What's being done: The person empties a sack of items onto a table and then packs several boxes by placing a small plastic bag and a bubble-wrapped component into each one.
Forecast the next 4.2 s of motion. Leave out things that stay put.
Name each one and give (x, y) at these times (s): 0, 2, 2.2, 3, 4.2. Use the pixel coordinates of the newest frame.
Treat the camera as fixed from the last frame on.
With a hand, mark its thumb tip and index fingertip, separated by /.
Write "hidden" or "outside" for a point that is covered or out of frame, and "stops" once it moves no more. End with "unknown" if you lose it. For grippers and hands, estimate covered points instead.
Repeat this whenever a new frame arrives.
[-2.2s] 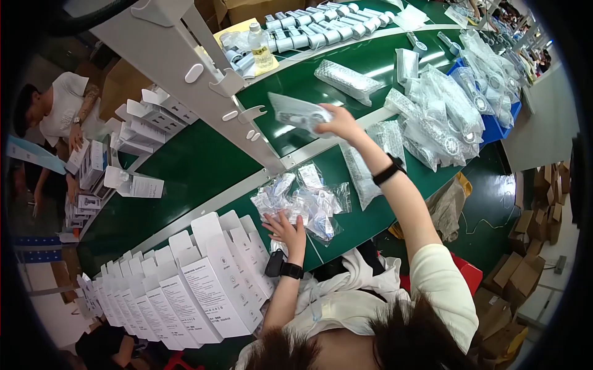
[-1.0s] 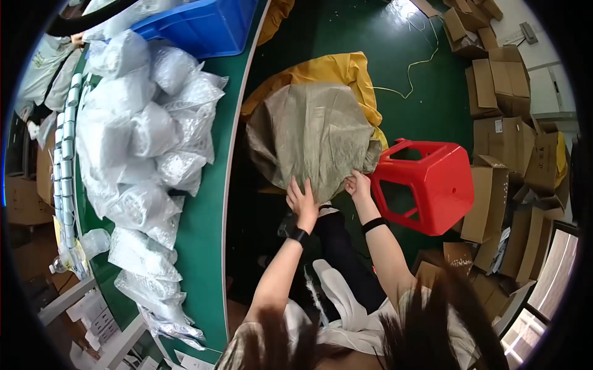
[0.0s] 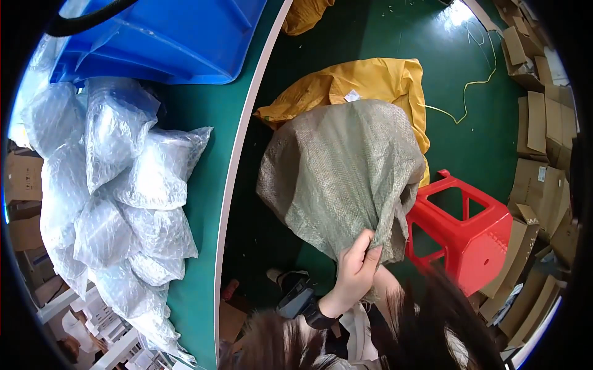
gray-green woven sack: (341, 176) (367, 219) (370, 208) (259, 321) (259, 321)
bunch of small plastic bags: hidden hidden (370, 238) (172, 355) outside
left hand: (376, 245)/(375, 243) (303, 260)/(275, 212) (292, 260)/(266, 210) outside outside

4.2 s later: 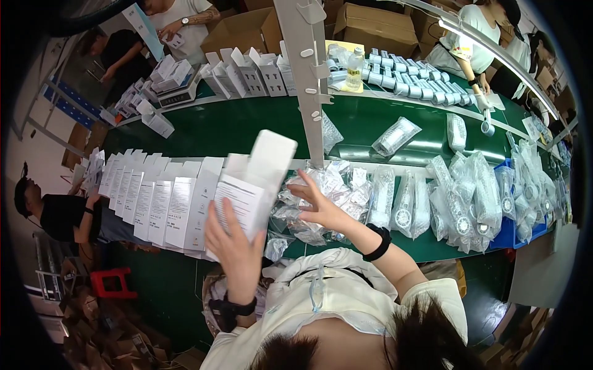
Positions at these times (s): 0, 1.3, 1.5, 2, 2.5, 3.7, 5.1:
bubble-wrapped component: (329, 132) (380, 145) (346, 154) (307, 186) (304, 188) (262, 115) hidden
bubble-wrapped component: (396, 137) (396, 137) (396, 137) (396, 137) (396, 137) (396, 137) (347, 160)
white product box: (245, 199) (321, 173) (320, 175) (306, 186) (304, 188) (264, 110) (246, 107)
white product box: hidden hidden hidden hidden (266, 205) (243, 208) (316, 194)
left hand: (264, 234)/(228, 201) (332, 205)/(309, 182) (337, 205)/(310, 185) (311, 205)/(289, 193) (298, 197)/(294, 195) (250, 229)/(236, 197) (323, 206)/(302, 182)
right hand: (298, 220)/(298, 174) (382, 138)/(398, 115) (342, 161)/(381, 144) (357, 171)/(358, 163) (364, 161)/(363, 155) (259, 130)/(282, 106) (362, 143)/(369, 129)

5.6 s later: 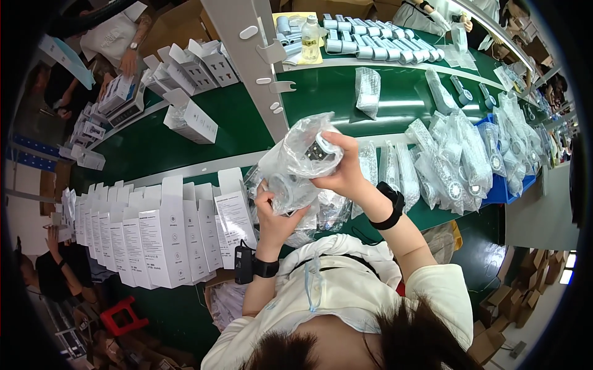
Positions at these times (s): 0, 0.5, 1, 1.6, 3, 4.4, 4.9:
bubble-wrapped component: (301, 159) (281, 183) (280, 179) (282, 180) hidden hidden hidden
bubble-wrapped component: (368, 92) (368, 92) (368, 92) (368, 92) (368, 92) hidden (324, 115)
white product box: (283, 190) (276, 182) (271, 181) (271, 182) (253, 180) (169, 120) (169, 120)
white product box: (235, 211) (235, 211) (235, 211) (235, 211) (235, 211) (232, 185) (259, 170)
small clear plastic bag: hidden hidden (344, 181) (287, 180) (262, 177) hidden hidden
left hand: (303, 206)/(269, 195) (292, 200)/(260, 188) (284, 196)/(275, 183) (274, 188)/(266, 178) (254, 181)/(252, 181) (250, 215)/(222, 191) (278, 194)/(254, 177)
right hand: (307, 174)/(319, 131) (311, 176)/(302, 158) (354, 176)/(349, 171) (312, 177)/(284, 165) (280, 203)/(267, 192) (325, 102)/(328, 98) (327, 89)/(326, 88)

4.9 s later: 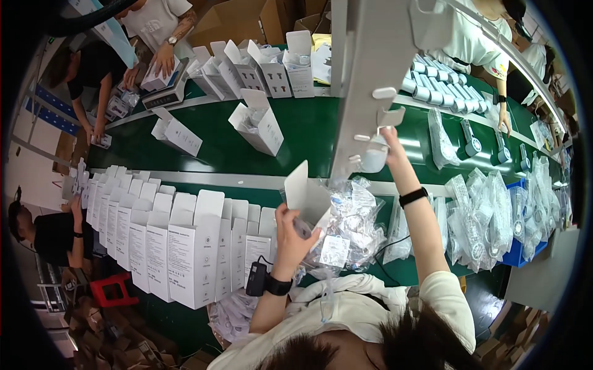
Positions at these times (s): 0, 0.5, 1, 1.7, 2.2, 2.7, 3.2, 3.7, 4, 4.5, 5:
bubble-wrapped component: (374, 154) (349, 211) (309, 222) hidden hidden hidden hidden hidden hidden hidden hidden
bubble-wrapped component: (442, 141) (442, 141) (442, 141) (442, 141) (442, 141) (442, 141) (442, 141) (393, 149) (404, 197) (353, 223) (320, 227)
white product box: (308, 205) (319, 223) (307, 224) (296, 232) (303, 218) (405, 199) (363, 115) hidden hidden hidden (296, 136)
white product box: hidden hidden (261, 264) (261, 264) (261, 264) (268, 257) (295, 234) (301, 242) (338, 234) (340, 219) (320, 228)
small clear plastic bag: hidden hidden (354, 187) (299, 231) hidden hidden hidden hidden hidden hidden hidden
left hand: (319, 230)/(299, 210) (328, 241)/(298, 230) (306, 235)/(282, 227) (284, 225)/(283, 222) (245, 234)/(212, 218) (281, 270)/(236, 232) (296, 233)/(270, 210) (303, 254)/(285, 226) (338, 252)/(318, 220) (336, 234)/(310, 221) (310, 234)/(301, 223)
right hand: (382, 126)/(378, 124) (329, 216)/(351, 199) (359, 202)/(365, 186) (312, 245)/(303, 239) (306, 241)/(302, 219) (403, 219)/(420, 196) (352, 122)/(359, 106) (388, 140)/(395, 121) (412, 180)/(416, 160) (348, 226)/(348, 211) (358, 189)/(358, 180)

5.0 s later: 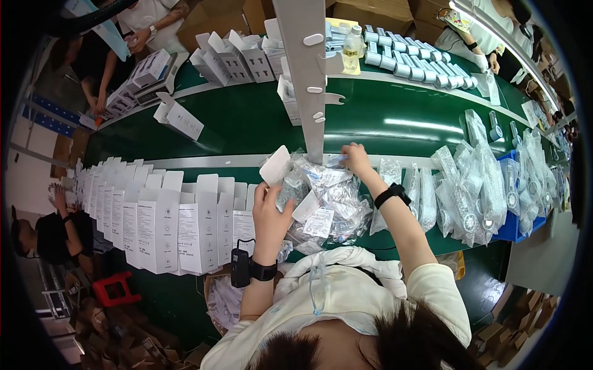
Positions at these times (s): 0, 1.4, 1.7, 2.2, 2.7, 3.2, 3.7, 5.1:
bubble-wrapped component: (386, 185) (386, 185) (386, 185) (386, 193) (379, 201) (304, 186) (286, 188) hidden
bubble-wrapped component: (293, 188) (366, 89) (350, 96) (350, 96) hidden hidden hidden hidden
white product box: (292, 188) (363, 92) (239, 102) stops
white product box: (244, 222) (267, 203) (297, 201) (299, 211) (307, 192) (292, 181) (282, 185) (283, 182)
small clear plastic bag: hidden hidden hidden hidden hidden hidden (344, 199) (283, 187)
left hand: (290, 202)/(280, 190) (273, 233)/(247, 197) (309, 201)/(287, 176) (301, 202)/(289, 174) (321, 221)/(296, 189) (305, 201)/(275, 188) (280, 192)/(276, 189) (269, 180)/(264, 181)
right hand: (343, 164)/(342, 155) (356, 105)/(383, 76) (370, 149)/(390, 122) (390, 172)/(394, 161) (370, 154)/(382, 144) (354, 181)/(359, 164) (344, 214)/(342, 197) (300, 189)/(303, 181)

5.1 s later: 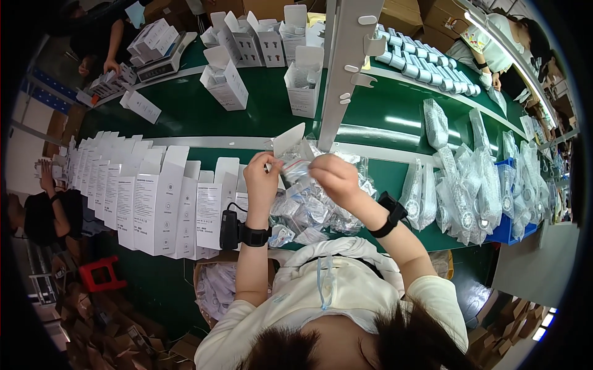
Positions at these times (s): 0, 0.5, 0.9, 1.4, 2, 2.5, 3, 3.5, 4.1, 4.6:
bubble-wrapped component: (435, 124) (435, 124) (435, 124) (435, 124) (435, 124) (435, 124) (435, 124) (414, 120) (403, 163) (313, 162)
white product box: (293, 166) (284, 163) (288, 163) (286, 164) (292, 165) (390, 123) (356, 87) (356, 87) (356, 87) hidden
white product box: hidden hidden hidden hidden (244, 203) (244, 203) (301, 196) (312, 192) (329, 171) (297, 166)
small clear plastic bag: (296, 169) (277, 173) (282, 170) (282, 167) (292, 170) (394, 120) hidden hidden hidden hidden
left hand: (280, 162)/(274, 163) (272, 164)/(270, 163) (277, 165)/(273, 163) (271, 164)/(270, 161) (276, 166)/(274, 164) (228, 222)/(203, 198) (313, 215)/(291, 187) (314, 204)/(298, 170) (339, 197)/(315, 171) (302, 183)/(280, 167)
right hand: (316, 171)/(320, 164) (284, 193)/(282, 182) (292, 191)/(282, 182) (291, 175)/(286, 157) (308, 189)/(304, 154) (389, 141)/(409, 102) (375, 103)/(391, 83) (407, 125)/(406, 115) (352, 168)/(363, 146) (352, 171)/(354, 159)

